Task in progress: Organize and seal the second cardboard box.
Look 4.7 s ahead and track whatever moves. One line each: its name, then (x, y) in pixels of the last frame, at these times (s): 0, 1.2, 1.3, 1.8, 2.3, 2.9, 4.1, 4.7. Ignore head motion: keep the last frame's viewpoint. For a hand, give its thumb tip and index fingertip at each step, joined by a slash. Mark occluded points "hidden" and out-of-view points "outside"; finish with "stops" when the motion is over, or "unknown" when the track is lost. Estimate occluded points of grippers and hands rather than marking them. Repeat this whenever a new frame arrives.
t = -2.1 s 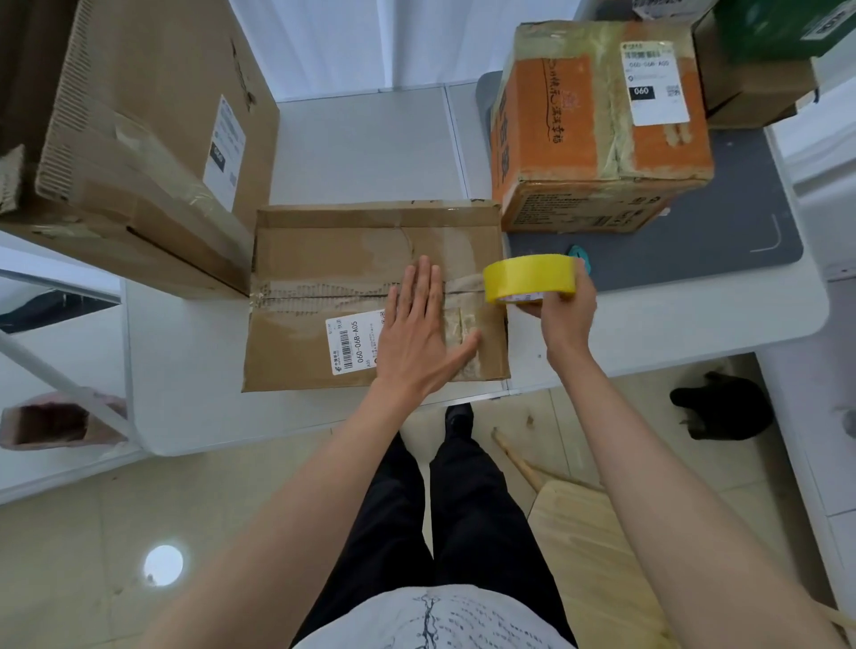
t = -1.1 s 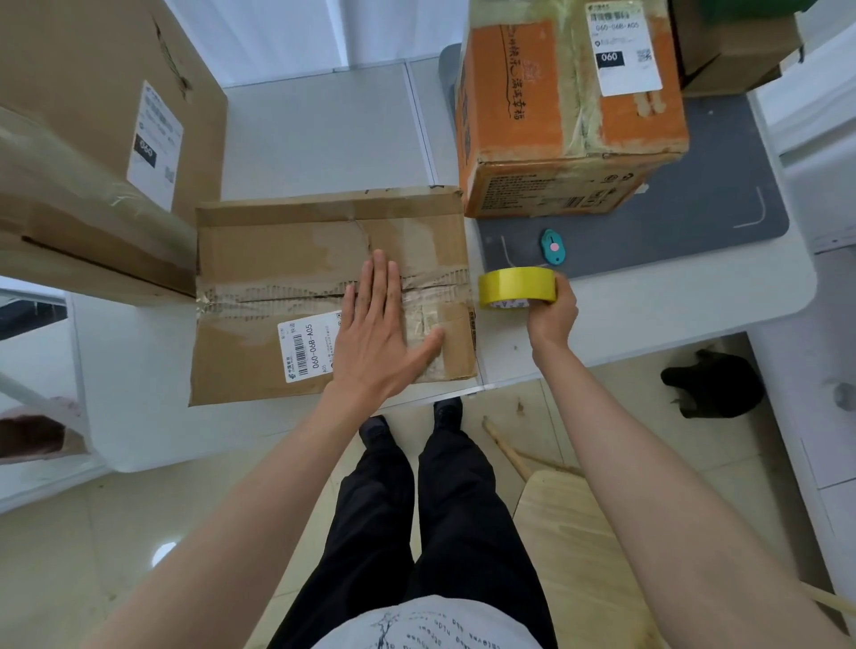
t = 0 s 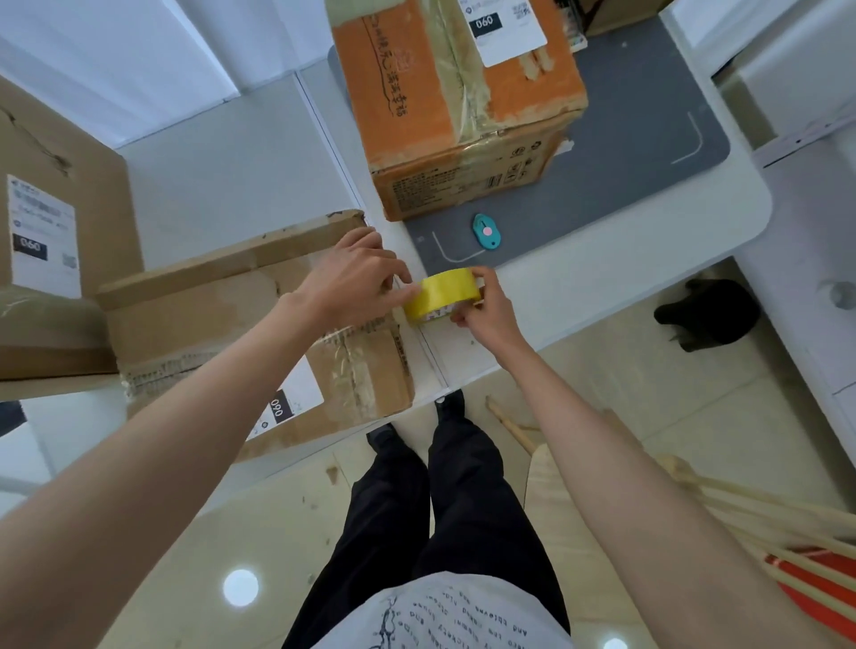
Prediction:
yellow tape roll: (443, 294) (429, 308) (426, 308) (436, 301) stops
small teal box cutter: (487, 231) (474, 265) (465, 284) (417, 322) (404, 304) (497, 309) (501, 295) (501, 295)
left hand: (421, 282)/(406, 281) (420, 284)/(423, 283) (422, 284)/(425, 282) (423, 286)/(423, 285) (414, 280)/(418, 286) (430, 281)/(429, 279) (424, 283)/(412, 277) (370, 326)/(394, 284)
right hand: (461, 301)/(464, 276) (474, 264)/(467, 254) (468, 291)/(459, 278) (416, 319)/(421, 314) (404, 303)/(416, 290) (497, 309)/(488, 305) (384, 307)/(397, 312) (390, 315)/(395, 310)

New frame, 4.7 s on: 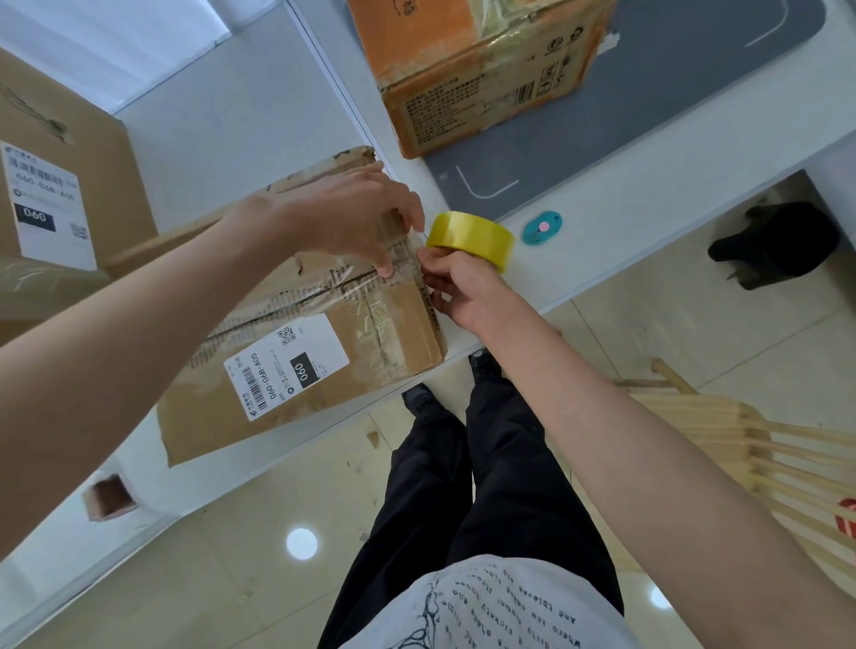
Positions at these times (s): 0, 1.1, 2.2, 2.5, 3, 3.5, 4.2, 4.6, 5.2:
yellow tape roll: (471, 240) (471, 240) (471, 240) (471, 240) (471, 240) (471, 240) (465, 248) (407, 232) (325, 206)
left hand: (395, 274)/(418, 225) (386, 271)/(408, 247) (399, 295)/(419, 259) (408, 335)/(425, 271) (403, 340)/(419, 273) (406, 335)/(422, 253) (424, 251)/(398, 193) (409, 246)/(375, 169) (301, 188)/(267, 135)
right hand: (416, 262)/(422, 255) (398, 266)/(426, 290) (415, 272)/(416, 275) (544, 233)/(537, 215) (542, 234)/(542, 214) (542, 227)/(555, 218) (470, 263)/(470, 244) (422, 272)/(410, 245) (326, 228)/(325, 203)

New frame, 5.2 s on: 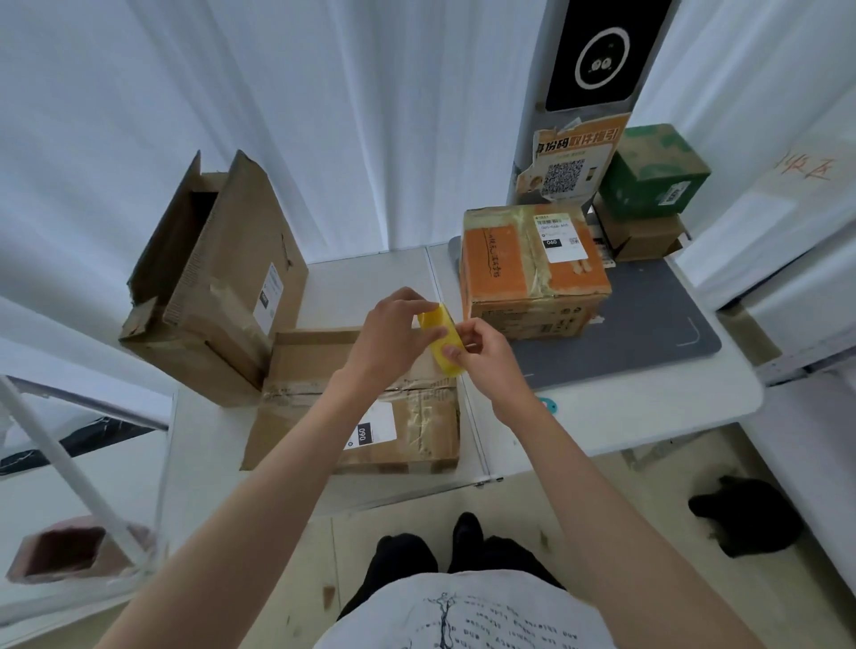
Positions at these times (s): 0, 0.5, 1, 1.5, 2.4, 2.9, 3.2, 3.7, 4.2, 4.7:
yellow tape roll: (443, 339) (454, 337) (459, 324) (482, 319) (473, 349) (474, 344) (471, 349) (470, 351) (473, 346) (457, 345)
left hand: (446, 326)/(436, 303) (462, 358)/(461, 304) (461, 324)/(457, 283) (449, 281)/(458, 322) (469, 325)/(470, 317) (466, 327)/(464, 309) (460, 336)/(461, 323) (456, 356)/(461, 334) (492, 367)/(469, 308) (466, 332)/(453, 304)
right hand: (446, 346)/(448, 336) (466, 314)/(450, 317) (469, 297)/(463, 300) (496, 288)/(481, 295) (470, 331)/(455, 331) (477, 327)/(457, 322) (469, 330)/(452, 326) (474, 336)/(464, 339) (478, 322)/(471, 331) (470, 339)/(445, 336)

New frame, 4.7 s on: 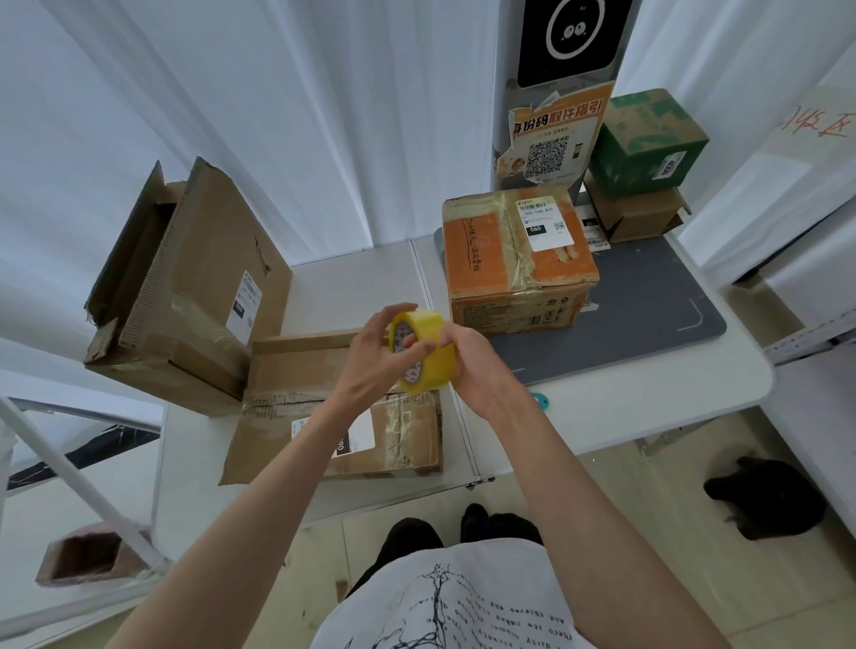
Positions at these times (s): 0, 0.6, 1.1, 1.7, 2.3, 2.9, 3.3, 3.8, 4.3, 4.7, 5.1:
yellow tape roll: (423, 352) (412, 340) (403, 337) (405, 338) (401, 341) (401, 344) (403, 341) (415, 360) (415, 355) (416, 344) (412, 320)
left hand: (429, 339)/(419, 308) (394, 295)/(402, 339) (382, 304)/(411, 352) (382, 307)/(421, 363) (379, 312)/(417, 368) (377, 312)/(421, 365) (378, 315)/(425, 362) (397, 323)/(417, 310) (388, 319)/(406, 313) (380, 316)/(398, 315) (380, 328)/(388, 310)
right hand: (434, 346)/(412, 342) (422, 343)/(397, 325) (414, 343)/(386, 321) (423, 335)/(405, 325) (415, 348)/(390, 330) (412, 344)/(391, 328) (410, 341)/(393, 326) (425, 338)/(398, 337) (424, 353)/(398, 342) (423, 340)/(398, 326) (424, 303)/(406, 310)

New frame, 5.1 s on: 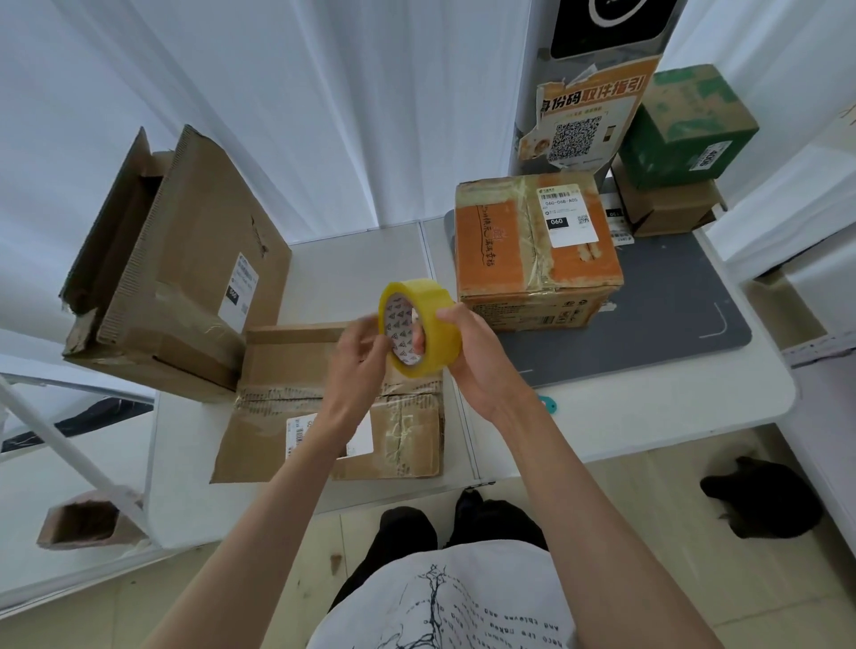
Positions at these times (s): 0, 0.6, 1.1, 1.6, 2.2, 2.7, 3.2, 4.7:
yellow tape roll: (419, 328) (402, 366) (390, 347) (387, 348) (370, 364) (366, 382) (366, 390) (370, 427)
left hand: (383, 333)/(392, 313) (384, 344)/(377, 320) (363, 327)/(354, 314) (385, 348)/(384, 307) (384, 392)/(366, 346) (380, 409)/(357, 370) (378, 407)/(356, 387) (364, 427)/(357, 421)
right hand: (432, 313)/(412, 320) (414, 316)/(399, 349) (412, 317)/(381, 330) (395, 339)/(368, 324) (377, 360)/(357, 349) (366, 377)/(348, 364) (360, 392)/(346, 378) (356, 430)/(336, 432)

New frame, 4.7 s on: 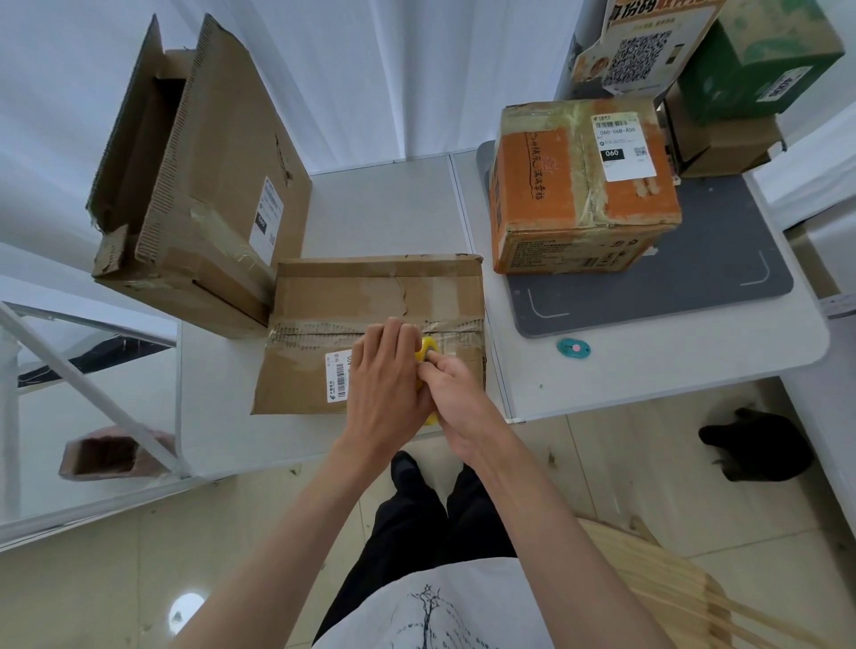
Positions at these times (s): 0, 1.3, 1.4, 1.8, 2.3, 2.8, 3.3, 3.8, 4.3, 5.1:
yellow tape roll: (427, 359) (426, 361) (428, 363) (427, 372) (431, 374) (433, 378) (440, 366) (438, 362) (469, 417) (446, 445)
left hand: (422, 358)/(413, 352) (433, 353)/(416, 327) (440, 366)/(423, 333) (411, 344)/(412, 344) (416, 360)/(413, 352) (420, 363)/(415, 352) (427, 341)/(427, 340) (404, 320)/(408, 325) (449, 291)/(441, 296) (436, 332)/(439, 330)
right hand: (412, 361)/(389, 362) (418, 348)/(401, 344) (423, 346)/(409, 339) (417, 361)/(403, 352) (418, 368)/(403, 363) (428, 368)/(411, 354) (430, 354)/(416, 350) (435, 345)/(430, 355) (457, 402)/(450, 409) (440, 407)/(420, 434)

